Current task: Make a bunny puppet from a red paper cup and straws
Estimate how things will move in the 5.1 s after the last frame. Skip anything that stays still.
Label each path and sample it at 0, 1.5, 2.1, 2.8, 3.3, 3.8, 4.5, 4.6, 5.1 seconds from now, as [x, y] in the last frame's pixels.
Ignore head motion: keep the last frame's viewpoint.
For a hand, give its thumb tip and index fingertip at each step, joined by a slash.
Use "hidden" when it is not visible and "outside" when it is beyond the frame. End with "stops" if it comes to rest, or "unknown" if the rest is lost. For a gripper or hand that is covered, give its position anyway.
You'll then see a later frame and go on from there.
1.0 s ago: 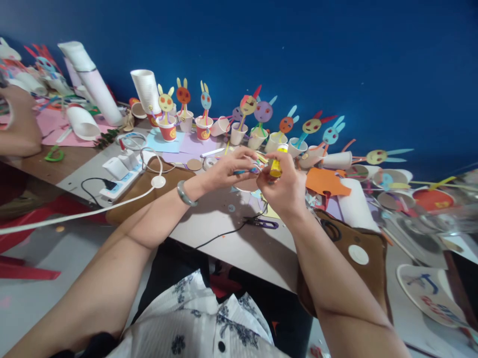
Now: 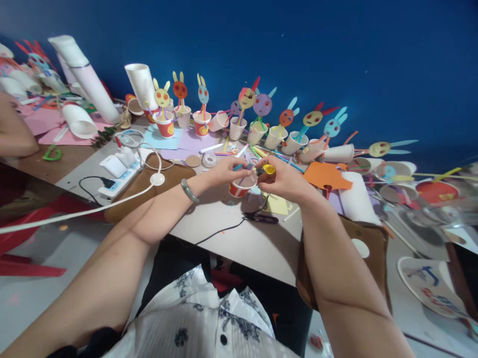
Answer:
yellow glue stick: [268, 170] [272, 165] [272, 164] [277, 161] [278, 159] [273, 162] [281, 156] [278, 159] [265, 167]
left hand: [253, 172]/[245, 176] [258, 165]/[243, 172] [258, 167]/[252, 172] [255, 173]/[253, 173] [255, 170]/[253, 170] [256, 170]/[250, 172] [257, 164]/[252, 172] [257, 164]/[251, 172] [245, 172]/[247, 176]
right hand: [258, 185]/[256, 170] [257, 177]/[260, 163] [254, 176]/[261, 163] [256, 177]/[263, 159] [252, 173]/[264, 156] [252, 175]/[262, 159] [270, 154]/[265, 150] [266, 157]/[265, 155] [253, 168]/[255, 162]

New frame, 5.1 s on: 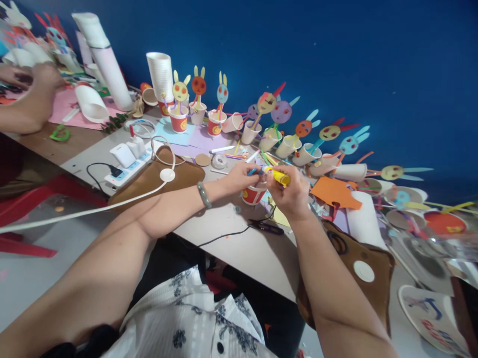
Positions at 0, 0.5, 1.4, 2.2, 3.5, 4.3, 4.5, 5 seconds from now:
yellow glue stick: [279, 176] [282, 174] [292, 178] [280, 182] [281, 182] [270, 180] [286, 171] [275, 177]
right hand: [266, 176]/[269, 169] [271, 173]/[275, 166] [279, 175]/[284, 168] [270, 180]/[274, 175] [271, 178]/[275, 174] [261, 179]/[265, 174] [275, 172]/[279, 167] [266, 176]/[268, 170]

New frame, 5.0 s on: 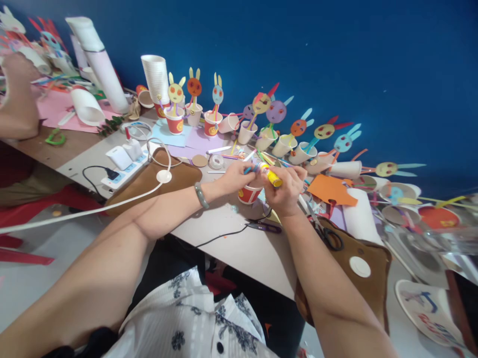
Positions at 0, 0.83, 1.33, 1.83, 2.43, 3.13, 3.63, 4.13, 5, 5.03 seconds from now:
yellow glue stick: [271, 176] [272, 181] [276, 179] [304, 163] [301, 186] hidden hidden hidden hidden hidden
black hot glue gun: hidden hidden hidden [277, 184] [277, 184] [277, 184] [282, 174] [316, 172] [305, 178] [304, 178]
right hand: [263, 175]/[265, 169] [262, 178]/[264, 175] [265, 176]/[268, 173] [296, 161]/[301, 153] [294, 186]/[299, 189] [279, 193]/[285, 190] [279, 184]/[289, 174] [296, 172]/[299, 173] [287, 180]/[290, 187] [286, 181]/[289, 188]

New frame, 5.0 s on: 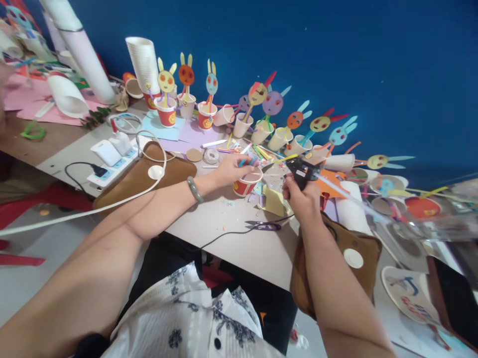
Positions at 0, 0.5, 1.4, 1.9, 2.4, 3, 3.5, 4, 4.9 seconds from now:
red paper cup with straws: [246, 183] [252, 191] [245, 186] stops
black hot glue gun: [301, 172] [291, 174] [307, 175] [278, 183] stops
left hand: [256, 167]/[252, 172] [264, 179]/[265, 178] [255, 168]/[241, 169] [256, 170]/[242, 171] [256, 172]/[250, 165] stops
right hand: [283, 174]/[285, 182] [276, 180]/[272, 181] [291, 179]/[284, 181] [265, 188]/[267, 199] [266, 187]/[268, 194] stops

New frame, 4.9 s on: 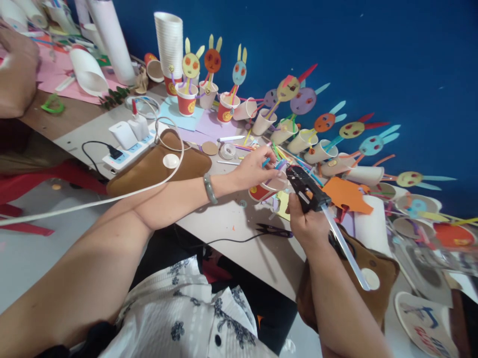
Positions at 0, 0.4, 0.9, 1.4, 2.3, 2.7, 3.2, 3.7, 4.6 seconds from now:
red paper cup with straws: [264, 189] [263, 190] [263, 189] [263, 190] [262, 189] [262, 189] [262, 189] [261, 188] [260, 171]
black hot glue gun: [307, 188] [302, 188] [301, 189] [302, 189] [298, 190] [299, 189] [301, 189] [299, 190] [335, 186]
left hand: [279, 173]/[271, 163] [279, 173]/[271, 163] [278, 172]/[270, 163] [276, 173]/[270, 163] [275, 171]/[270, 162] [277, 172]/[270, 164] [276, 174]/[272, 165] [276, 172]/[272, 164] [271, 156]/[261, 146]
right hand: [289, 194]/[287, 197] [290, 194]/[287, 198] [287, 193]/[286, 198] [286, 193]/[286, 198] [285, 195]/[286, 197] [287, 194]/[288, 196] [287, 194]/[288, 197] [287, 195]/[288, 196] [305, 189]/[298, 188]

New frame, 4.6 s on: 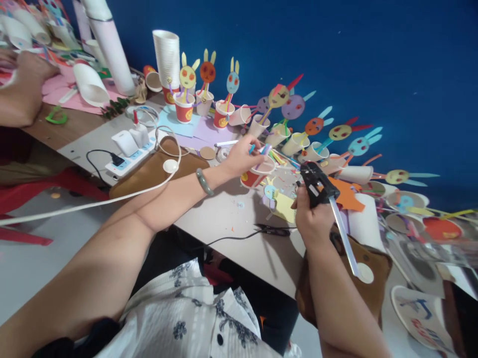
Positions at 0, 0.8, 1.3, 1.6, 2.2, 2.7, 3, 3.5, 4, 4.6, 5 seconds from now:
red paper cup with straws: [255, 173] [250, 158] [251, 170] [252, 172] [251, 176] [253, 184] [254, 190] [258, 192] stops
black hot glue gun: [317, 184] [324, 222] [308, 227] stops
blue paper bunny face with purple ears: [269, 193] [269, 193] [269, 193] [271, 190] [293, 169] [322, 161] [312, 166] [292, 170] [290, 171] stops
left hand: [266, 159]/[256, 150] [259, 140]/[245, 132] [260, 152]/[251, 144] [262, 156]/[254, 147] [264, 161]/[256, 150] [269, 173]/[264, 162] [270, 178]/[267, 167] [274, 181]/[270, 172] [274, 183]/[270, 176] stops
right hand: [299, 189]/[293, 189] [315, 226]/[321, 218] [296, 198]/[296, 193] [273, 188]/[274, 189] [292, 173]/[291, 168] [315, 158]/[322, 170] [298, 166]/[302, 168] [282, 168]/[290, 176] [281, 169]/[287, 176] stops

